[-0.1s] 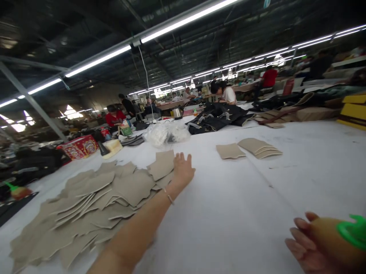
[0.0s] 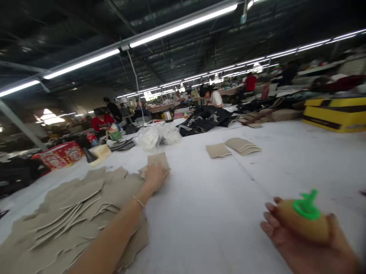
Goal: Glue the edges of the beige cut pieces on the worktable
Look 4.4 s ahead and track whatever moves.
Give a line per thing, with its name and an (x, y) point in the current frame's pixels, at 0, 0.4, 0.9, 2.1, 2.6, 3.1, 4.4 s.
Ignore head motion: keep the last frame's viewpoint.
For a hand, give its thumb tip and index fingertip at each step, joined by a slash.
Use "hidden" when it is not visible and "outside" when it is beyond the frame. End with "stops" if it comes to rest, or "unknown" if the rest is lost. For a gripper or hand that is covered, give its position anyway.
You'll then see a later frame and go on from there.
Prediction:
glue bottle with green nozzle: hidden (254, 219) (222, 189) (221, 186) (234, 204) (250, 227) outside
fanned stack of beige pieces: (243, 146) (243, 146) (243, 146) (253, 143) (254, 147) stops
beige cut pieces, small stack: (157, 163) (157, 163) (157, 163) (157, 163) (157, 163) (153, 168) (176, 241)
left hand: (170, 173)/(167, 166) (270, 238)/(247, 192) (231, 194)/(218, 176) (231, 192)/(220, 177) (214, 195)/(214, 187) (149, 179)/(152, 176) outside/(190, 249)

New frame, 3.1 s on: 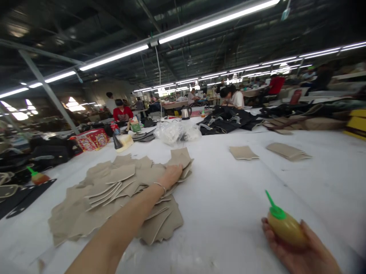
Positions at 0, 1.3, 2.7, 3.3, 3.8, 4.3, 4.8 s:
glue bottle with green nozzle: (285, 227) outside (289, 264) outside outside outside outside
beige cut pieces, small stack: (180, 161) (209, 229) (206, 224) (207, 225) (207, 225) (207, 226) (208, 228)
left hand: (179, 170)/(180, 167) (232, 265)/(225, 236) (225, 242)/(230, 238) (225, 245)/(233, 236) (223, 244)/(233, 234) (225, 245)/(230, 231) (227, 249)/(229, 233)
right hand: (295, 223)/(275, 214) outside/(334, 271) (273, 268)/(272, 237) outside/(280, 251) outside/(282, 254) outside/(278, 267) outside

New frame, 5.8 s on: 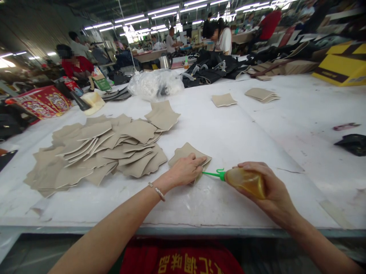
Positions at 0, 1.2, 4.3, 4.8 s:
glue bottle with green nozzle: (245, 182) (252, 173) hidden hidden
beige cut pieces, small stack: (189, 158) (190, 158) (225, 99) (225, 99)
beige cut pieces, small stack: (162, 117) (162, 117) (162, 117) (184, 130)
left hand: (201, 166)/(207, 159) (201, 165)/(208, 158) (222, 113)/(219, 108) (181, 138)/(186, 139)
right hand: (238, 185)/(243, 168) (242, 177)/(248, 161) unknown

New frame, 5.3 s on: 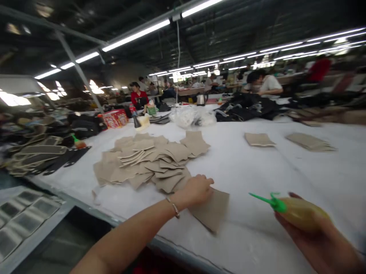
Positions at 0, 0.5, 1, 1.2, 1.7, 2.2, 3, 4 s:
glue bottle with green nozzle: hidden (305, 234) (296, 233) (282, 226) (271, 220) (274, 223) (272, 229) (272, 235)
beige cut pieces, small stack: (209, 206) (208, 201) (206, 196) stops
left hand: (211, 193)/(212, 189) (224, 219)/(220, 204) (218, 207)/(218, 208) (218, 208)/(228, 205) (218, 209)/(229, 204) (219, 209)/(228, 203) (221, 210)/(225, 205) (220, 212)/(225, 205)

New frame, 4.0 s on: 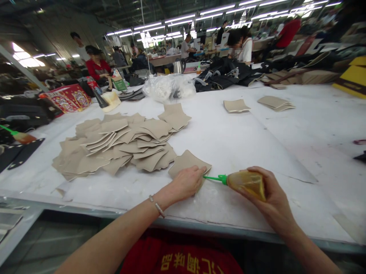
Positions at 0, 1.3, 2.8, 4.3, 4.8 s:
glue bottle with green nozzle: (246, 184) (251, 177) (281, 173) hidden hidden
beige cut pieces, small stack: (189, 167) (190, 166) (194, 173) (238, 105) (238, 105)
beige cut pieces, small stack: (174, 118) (174, 118) (174, 118) (174, 118) (216, 153)
left hand: (202, 176)/(207, 169) (202, 175)/(210, 168) (198, 168)/(201, 162) (213, 121)/(209, 109) (208, 163)/(218, 160)
right hand: (238, 190)/(245, 173) (245, 182)/(254, 166) (285, 166)/(273, 162) unknown

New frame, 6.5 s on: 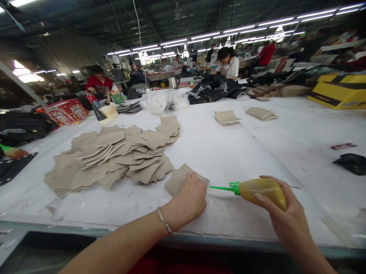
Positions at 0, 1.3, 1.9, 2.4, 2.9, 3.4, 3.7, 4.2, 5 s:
glue bottle with green nozzle: (261, 193) (242, 192) (244, 191) (244, 196) (244, 196) (238, 212) (238, 212) (237, 215) (243, 212)
left hand: (201, 198)/(199, 189) (200, 186)/(206, 186) (202, 187)/(207, 186) (201, 187)/(209, 183) (201, 185)/(208, 182) stops
right hand: (254, 190)/(261, 178) (232, 194)/(238, 175) (235, 193)/(242, 176) (235, 196)/(242, 179) (234, 200)/(242, 184) (232, 213)/(238, 194) (232, 216)/(239, 196) (231, 218)/(238, 198) (237, 211)/(243, 191)

